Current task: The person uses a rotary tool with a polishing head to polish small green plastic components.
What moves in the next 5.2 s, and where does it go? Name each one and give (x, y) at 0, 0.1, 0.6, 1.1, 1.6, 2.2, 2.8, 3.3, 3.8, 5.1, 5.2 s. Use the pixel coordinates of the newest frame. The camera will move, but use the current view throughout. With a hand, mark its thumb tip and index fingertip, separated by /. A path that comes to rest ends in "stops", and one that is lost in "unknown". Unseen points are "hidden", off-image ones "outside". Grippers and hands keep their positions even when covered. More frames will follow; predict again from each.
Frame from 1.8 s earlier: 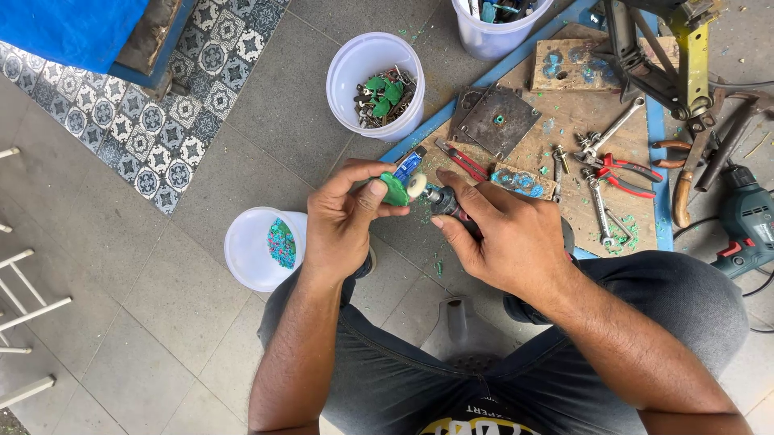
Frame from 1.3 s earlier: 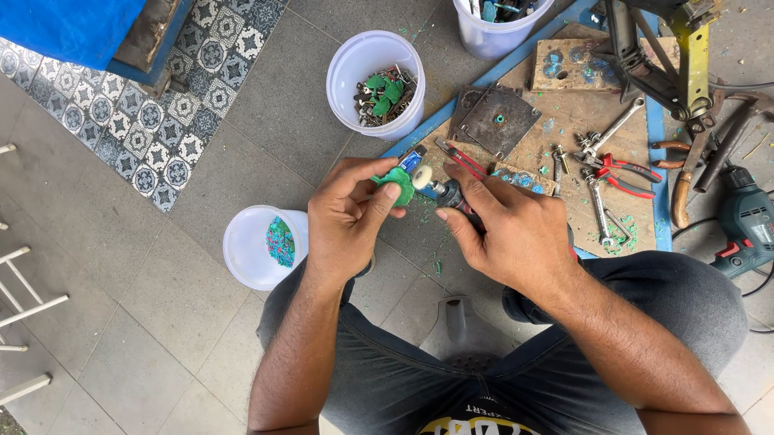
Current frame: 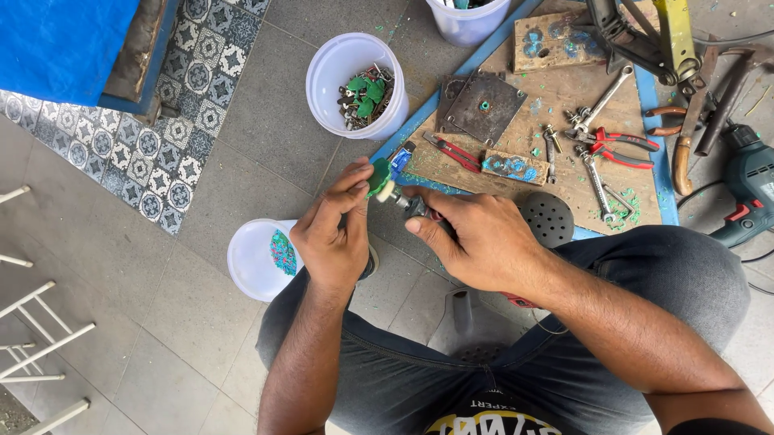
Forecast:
red and black rotary tool with polishing head: (438, 221) (437, 221) (447, 201) (445, 201) (441, 207) (440, 210) (441, 213) (438, 219) (438, 214) stops
left hand: (365, 188)/(363, 194) (364, 188)/(362, 196) (365, 190)/(357, 184) (363, 189)/(360, 183) (366, 187)/(369, 178) (367, 188)/(375, 177) (364, 187)/(373, 176) (368, 184)/(372, 169) (362, 184)/(353, 170) (368, 190)/(361, 173) (369, 191)/(364, 176)
right hand: (409, 227)/(408, 194) (410, 226)/(411, 196) (420, 208)/(422, 172) (421, 209)/(429, 169) (417, 214)/(425, 177) (416, 217)/(424, 184) (418, 222)/(424, 187) (413, 227)/(420, 192) (415, 226)/(418, 188) (414, 219)/(417, 174) (412, 221)/(417, 178)

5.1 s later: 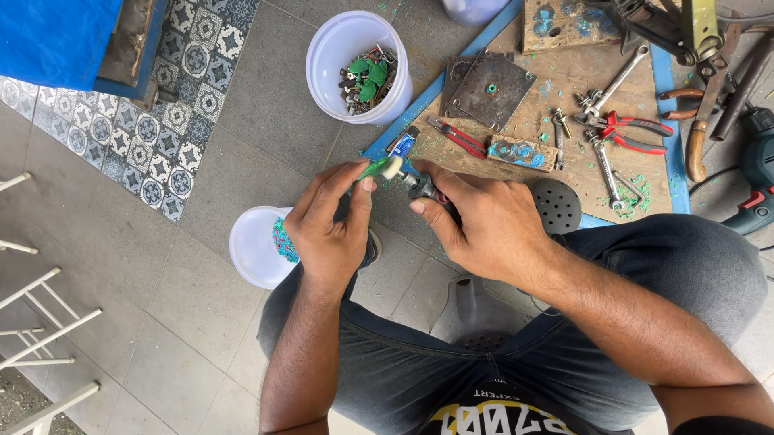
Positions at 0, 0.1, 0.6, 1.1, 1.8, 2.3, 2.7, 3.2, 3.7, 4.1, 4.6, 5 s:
small green scalloped plastic piece: (373, 169) (373, 170) (368, 175) (360, 179) (370, 194) (373, 192) (384, 195) (379, 193) (375, 179) (387, 181) (380, 183) (376, 183)
red and black rotary tool with polishing head: (439, 199) (438, 201) (444, 200) (442, 204) (444, 211) (443, 212) (449, 208) (454, 208) (450, 210) (438, 218) stops
left hand: (369, 180)/(361, 163) (369, 181)/(364, 166) (363, 183)/(357, 172) (348, 180)/(330, 160) (372, 187)/(362, 173) (375, 185)/(365, 170) (381, 187)/(375, 173) (379, 186)/(371, 171) (372, 183)/(366, 161) (372, 188)/(372, 177) (363, 190)/(363, 183) (359, 192)/(359, 186)
right hand: (415, 210)/(419, 163) (414, 212)/(419, 167) (419, 209)/(421, 163) (421, 217)/(417, 170) (425, 221)/(418, 176) (425, 221)/(418, 177) (429, 219)/(422, 173) (434, 219)/(429, 174) (429, 221)/(427, 178) (415, 230)/(413, 193) (412, 226)/(410, 192) (412, 225)/(406, 193)

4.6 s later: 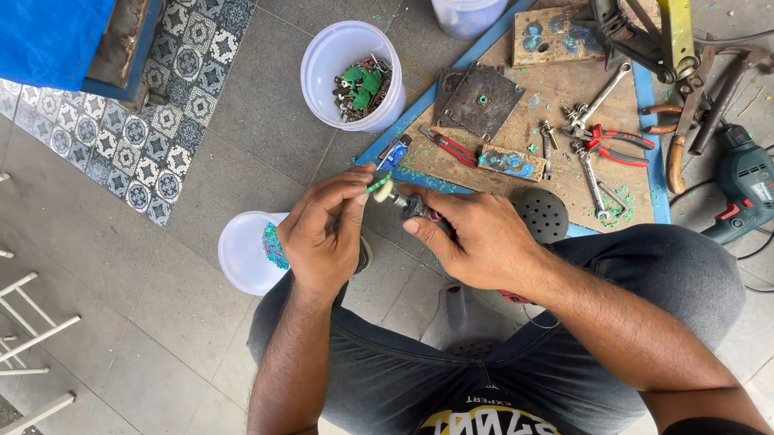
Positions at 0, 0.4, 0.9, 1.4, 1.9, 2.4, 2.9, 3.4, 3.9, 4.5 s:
small green scalloped plastic piece: (377, 185) (373, 185) (368, 186) (363, 191) (360, 187) (365, 184) stops
red and black rotary tool with polishing head: (433, 219) (434, 220) (431, 228) (426, 232) (443, 204) (433, 211) stops
left hand: (360, 191)/(360, 185) (355, 194)/(356, 187) (352, 196)/(346, 190) (353, 198)/(343, 194) (347, 196)/(329, 179) (359, 193)/(348, 179) (360, 192)/(350, 177) stops
right hand: (408, 228)/(407, 195) (408, 227)/(403, 195) (404, 234)/(393, 203) (399, 236)/(389, 209) (419, 215)/(417, 169) (410, 222)/(410, 176) (413, 218)/(418, 167) stops

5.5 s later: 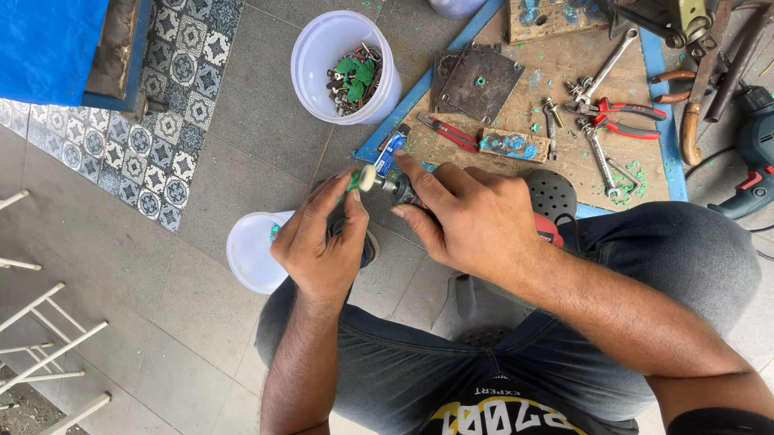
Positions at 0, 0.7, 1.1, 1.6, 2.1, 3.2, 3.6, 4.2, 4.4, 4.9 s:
small green scalloped plastic piece: (354, 181) (351, 180) (344, 179) (351, 188) (351, 192) (349, 196) (352, 190) (346, 188) (343, 187) (368, 186)
left hand: (353, 192)/(342, 172) (345, 193)/(325, 171) (339, 193)/(316, 168) (348, 196)/(325, 178) (355, 197)/(338, 182) (358, 199)/(339, 181) (356, 195)/(337, 182) (346, 199)/(317, 178) (344, 198)/(324, 173) (362, 198)/(359, 186)
right hand: (400, 213)/(401, 154) (406, 208)/(408, 152) (402, 213)/(405, 161) (401, 218)/(402, 164) (400, 223)/(399, 165) (398, 221)/(396, 164) (404, 215)/(405, 160) (408, 211)/(409, 157) (404, 222)/(405, 171) (403, 217)/(411, 174)

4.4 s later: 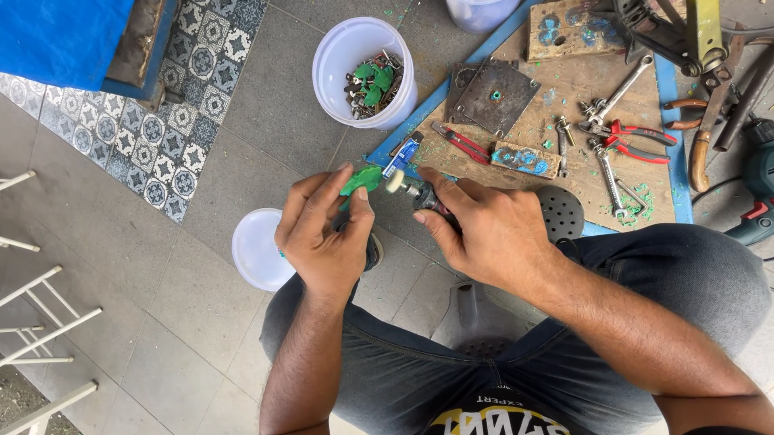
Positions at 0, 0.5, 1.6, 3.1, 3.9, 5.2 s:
small green scalloped plastic piece: (362, 181) (388, 181) (373, 196) (370, 188) (362, 188) (369, 186)
left hand: (361, 192)/(345, 165) (380, 193)/(380, 180) (367, 197)/(356, 167) (370, 194)/(349, 173) (367, 199)/(352, 173) (366, 196)/(367, 196)
right hand: (420, 219)/(425, 169) (420, 214)/(429, 172) (424, 232)/(416, 187) (427, 223)/(423, 183) (425, 218)/(429, 177) (416, 225)/(417, 181)

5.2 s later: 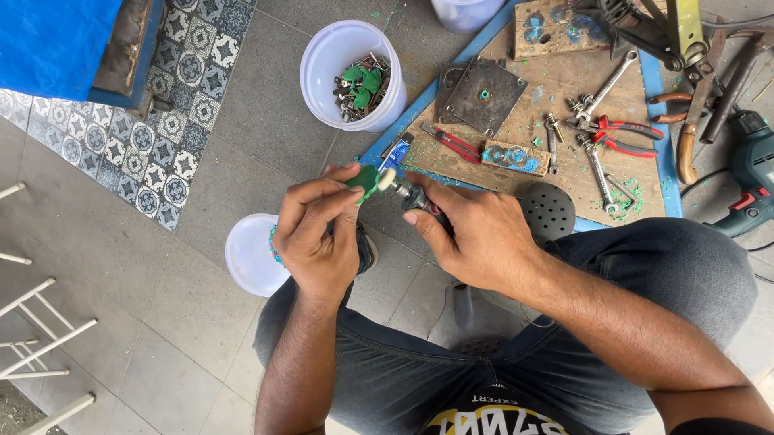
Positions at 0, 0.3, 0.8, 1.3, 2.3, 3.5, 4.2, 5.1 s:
left hand: (359, 193)/(360, 193) (353, 194)/(345, 175) (354, 196)/(341, 169) (353, 195)/(337, 168) (370, 201)/(352, 179) (360, 201)/(341, 178) (356, 199)/(343, 182) (363, 198)/(361, 183)
right hand: (409, 221)/(410, 177) (413, 213)/(416, 161) (411, 216)/(412, 164) (412, 221)/(413, 171) (416, 213)/(422, 163) (413, 216)/(417, 164) (409, 229)/(409, 187) (410, 223)/(417, 181)

